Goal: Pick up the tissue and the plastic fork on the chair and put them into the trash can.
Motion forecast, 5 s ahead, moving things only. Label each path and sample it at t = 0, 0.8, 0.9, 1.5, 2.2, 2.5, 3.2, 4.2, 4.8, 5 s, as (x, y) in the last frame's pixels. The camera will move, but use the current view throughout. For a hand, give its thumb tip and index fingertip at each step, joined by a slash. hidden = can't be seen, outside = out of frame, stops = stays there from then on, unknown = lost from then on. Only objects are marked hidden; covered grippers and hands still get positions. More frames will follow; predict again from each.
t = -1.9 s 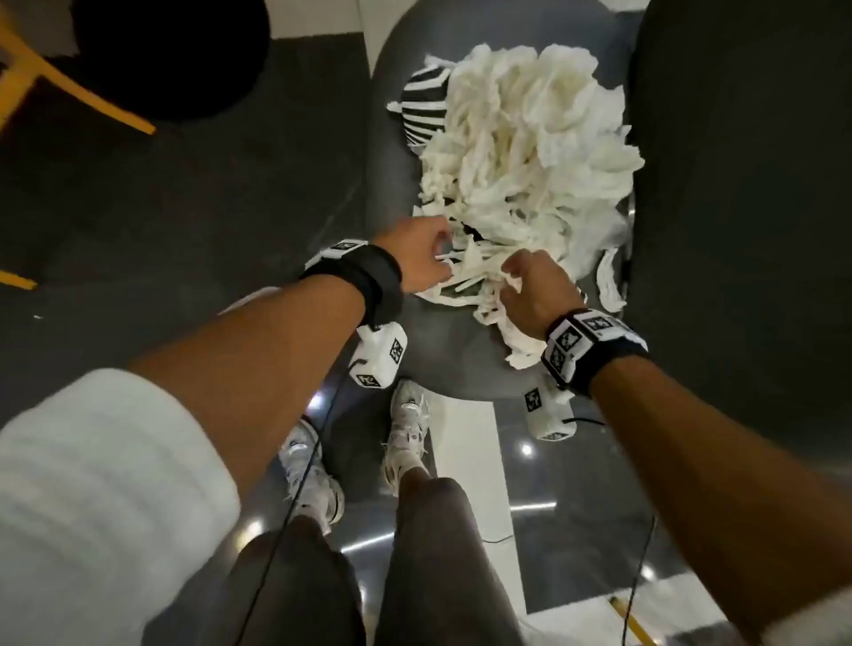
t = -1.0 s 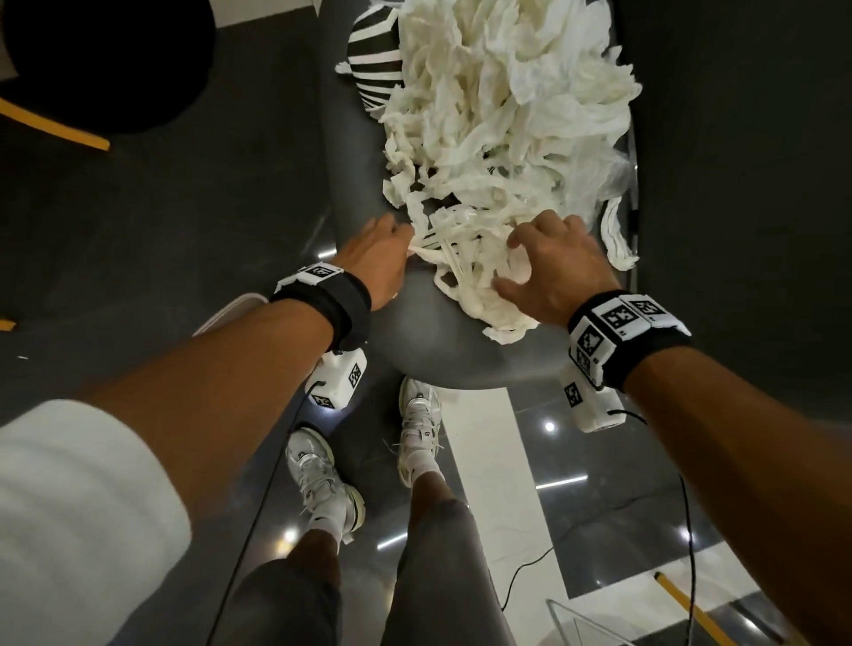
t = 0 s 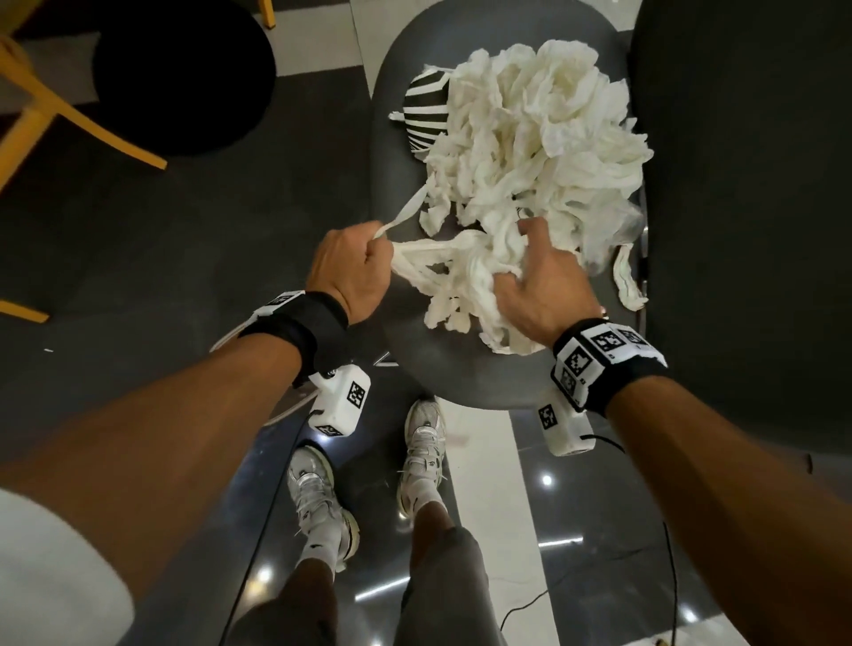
bunch of white tissue with plastic fork: (473, 282) (368, 313) (343, 312) (286, 373) (294, 356) (294, 356) (294, 356) (294, 356) hidden hidden
white plastic spoon: (403, 213) (208, 285) (189, 292) hidden hidden hidden hidden hidden hidden hidden
bunch of white tissue strips: hidden (532, 255) (532, 255) (532, 255) (532, 255) (532, 255) (509, 206) (481, 235) (336, 326) (256, 355)
black-and-white striped paper cup: hidden (588, 321) (588, 321) (588, 321) (588, 321) (588, 321) (588, 321) (570, 313) (533, 235) (401, 271)
left hand: (378, 238)/(369, 261) (200, 317)/(202, 342) (181, 325)/(188, 350) (244, 404)/(248, 408) (236, 312)/(239, 297) (353, 142)/(364, 137) (557, 112)/(566, 105) (519, 138)/(510, 132) (326, 279)/(322, 277) (245, 319)/(241, 316)
right hand: (502, 275)/(518, 234) (378, 298)/(401, 296) (332, 307)/(356, 309) (260, 370)/(297, 361) (286, 342)/(284, 340) (408, 209)/(403, 214) (577, 135)/(617, 101) (544, 326)/(598, 293) (541, 254)/(551, 256) (389, 287)/(402, 265)

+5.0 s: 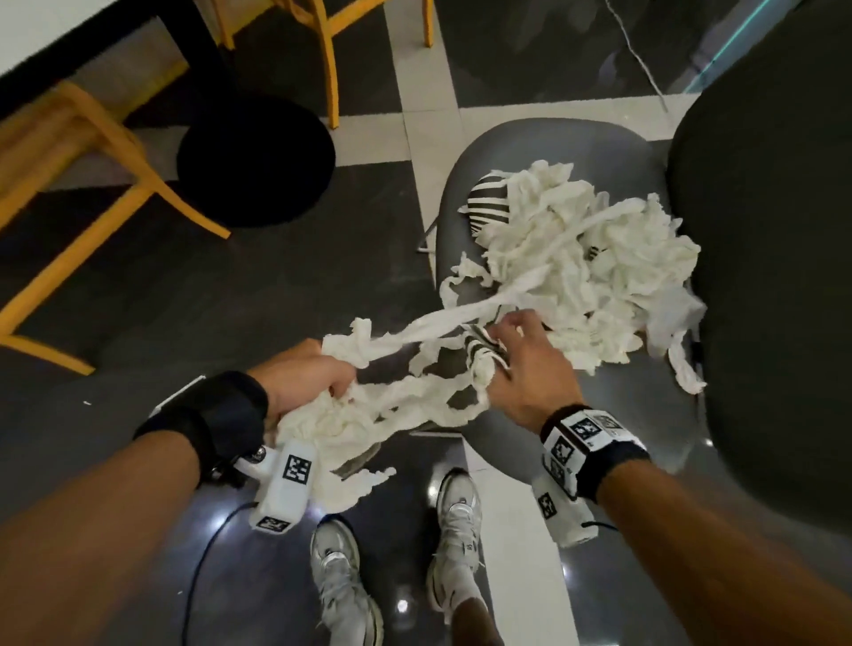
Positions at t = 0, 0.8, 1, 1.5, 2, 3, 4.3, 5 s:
bunch of white tissue strips: (339, 424) (313, 433) (321, 433) (326, 413) (326, 413) (326, 413) hidden hidden
black-and-white striped paper cup: (485, 349) (324, 393) (332, 403) (330, 393) (330, 393) (330, 393) hidden hidden
black-and-white striped paper cup: (489, 204) (489, 204) (489, 204) (489, 204) (489, 204) (479, 211) (341, 415) (318, 359)
small bunch of white tissue: hidden hidden hidden (491, 321) (491, 321) (480, 331) (312, 423) (308, 395)
left hand: (348, 390)/(340, 386) (291, 432)/(304, 426) (315, 446)/(304, 420) (297, 389)/(291, 370) (517, 372)/(490, 299) (474, 334)/(478, 314) (305, 419)/(306, 404) (300, 380)/(317, 366)
right hand: (479, 365)/(486, 343) (318, 425)/(319, 414) (326, 426)/(337, 410) (340, 407)/(341, 415) (530, 349)/(515, 349) (489, 224)/(487, 179) (331, 410)/(342, 410) (365, 359)/(367, 366)

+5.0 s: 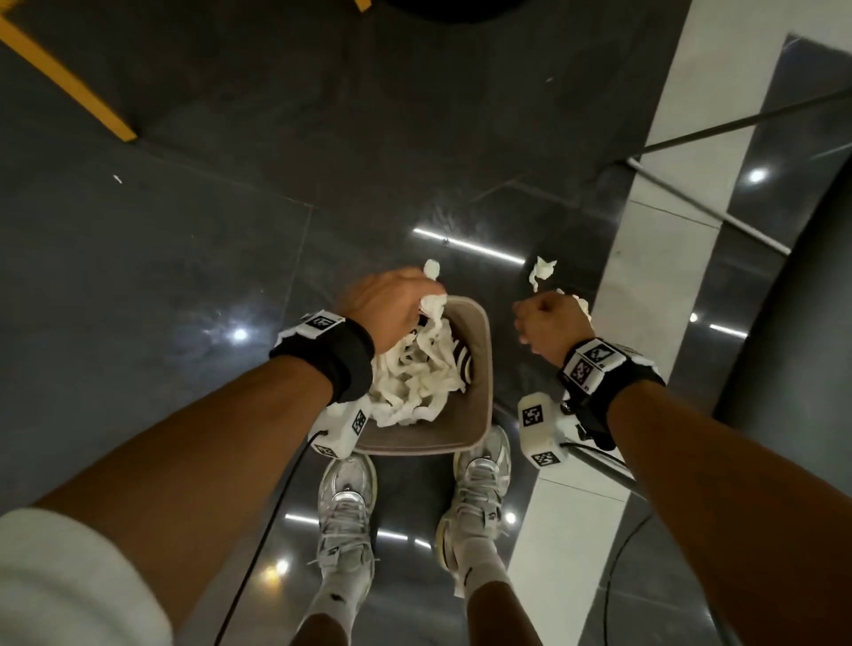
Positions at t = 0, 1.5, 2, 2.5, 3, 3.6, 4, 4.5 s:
beige trash can: (426, 377) (415, 301) (399, 316) (428, 315) stops
small white tissue scrap: (541, 272) (526, 249) (395, 266) hidden hidden hidden hidden hidden
left hand: (413, 299)/(443, 286) (368, 245)/(360, 235) (339, 271)/(349, 263) (403, 329)/(423, 282) outside outside outside outside
right hand: (516, 307)/(513, 318) (512, 257)/(517, 268) (402, 298)/(405, 290) (477, 349)/(460, 346) outside outside outside outside

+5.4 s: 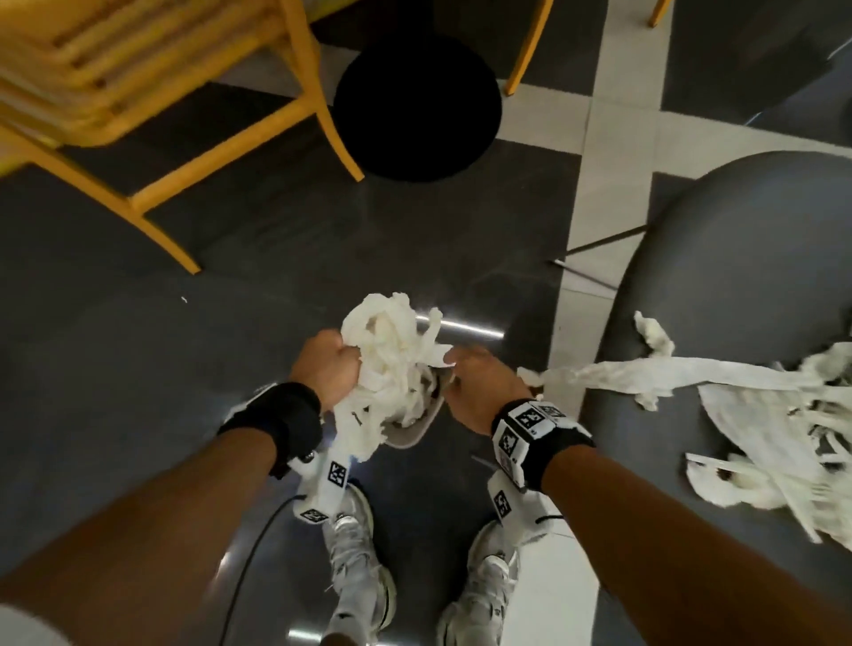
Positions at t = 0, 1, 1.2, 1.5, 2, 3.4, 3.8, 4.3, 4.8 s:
beige trash can: (410, 413) (410, 413) (388, 371) (383, 375) (389, 357) (414, 365) (425, 350) stops
large wad of white tissue: (386, 360) (387, 392) (378, 370) (386, 374) (379, 354) (404, 361) (441, 360) stops
bunch of white tissue with striped cups: (799, 440) (799, 440) (799, 440) (799, 440) (799, 440) (799, 440) (799, 440) (844, 410) (778, 413)
left hand: (350, 357)/(351, 372) (367, 348)/(389, 344) (355, 346)/(372, 325) (347, 361)/(363, 329) (340, 357)/(346, 323) (373, 375)/(350, 322) (435, 358)/(427, 314) (688, 374)/(706, 387) (794, 393)/(786, 394)
right hand: (447, 380)/(442, 368) (382, 372)/(393, 364) (370, 388)/(370, 357) (384, 385)/(390, 377) (396, 340)/(396, 350) (395, 392)/(395, 383) (499, 356)/(492, 356) outside outside

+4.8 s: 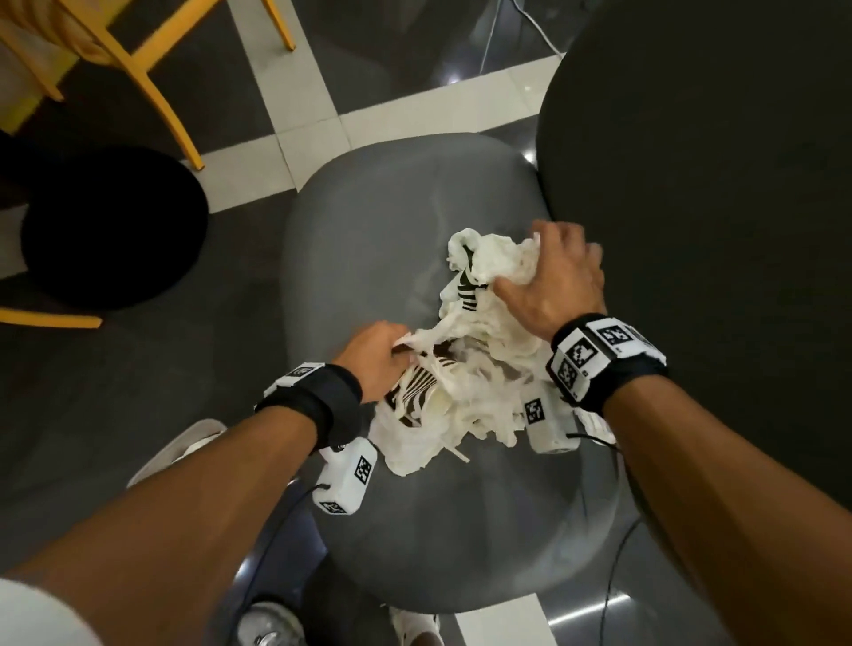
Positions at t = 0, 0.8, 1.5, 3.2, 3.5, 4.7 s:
beige trash can: (180, 450) (180, 450) (180, 450) (180, 450) (180, 450) (181, 495)
bunch of white tissue with striped cups: (479, 340) (481, 336) (393, 330) (194, 473) (157, 500) (198, 488)
left hand: (409, 355)/(409, 357) (443, 410)/(419, 359) (286, 402)/(272, 404) (197, 498)/(194, 488) (145, 514)/(151, 507) (122, 486)/(133, 469)
right hand: (497, 282)/(531, 232) (506, 266)/(516, 263) (429, 254)/(448, 240) (212, 492)/(230, 452) (197, 490)/(189, 453) (202, 492)/(218, 478)

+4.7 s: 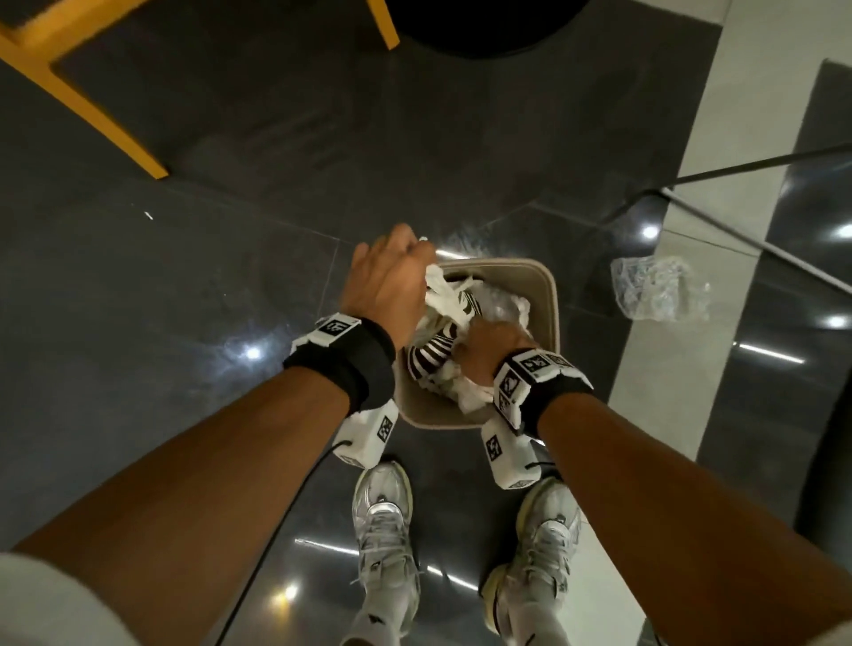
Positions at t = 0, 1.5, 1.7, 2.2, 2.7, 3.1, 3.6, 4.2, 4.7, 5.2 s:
beige trash can: (477, 341) (464, 316) (475, 316) (485, 314) (487, 316) (468, 317) (477, 336) (476, 337) (476, 338) (489, 343)
bunch of white tissue with striped cups: (455, 333) (471, 327) (471, 327) (471, 327) (471, 327) (471, 327) (471, 327) (471, 327) (455, 338) (465, 356)
clear plastic wrapper: (659, 288) (659, 288) (659, 288) (659, 288) (637, 265) (602, 236) (455, 354) (496, 304) stops
small white tissue scrap: hidden hidden (593, 365) (627, 275) (609, 253) (621, 195) hidden hidden hidden hidden
left hand: (412, 275)/(429, 262) (412, 261)/(415, 254) (422, 256)/(425, 249) (433, 247)/(438, 240) (433, 246)/(439, 234) (418, 250)/(427, 239) (402, 293)/(419, 272) (397, 301)/(409, 291) (401, 309)/(410, 300) (427, 292)/(417, 253)
right hand: (460, 343)/(471, 335) (563, 429)/(573, 405) (580, 377)/(591, 379) (602, 302)/(631, 291) (613, 275)/(625, 269) (637, 220)/(628, 217) (443, 375)/(448, 345) (560, 324)/(566, 331) (446, 370)/(443, 361) (494, 331)/(486, 326)

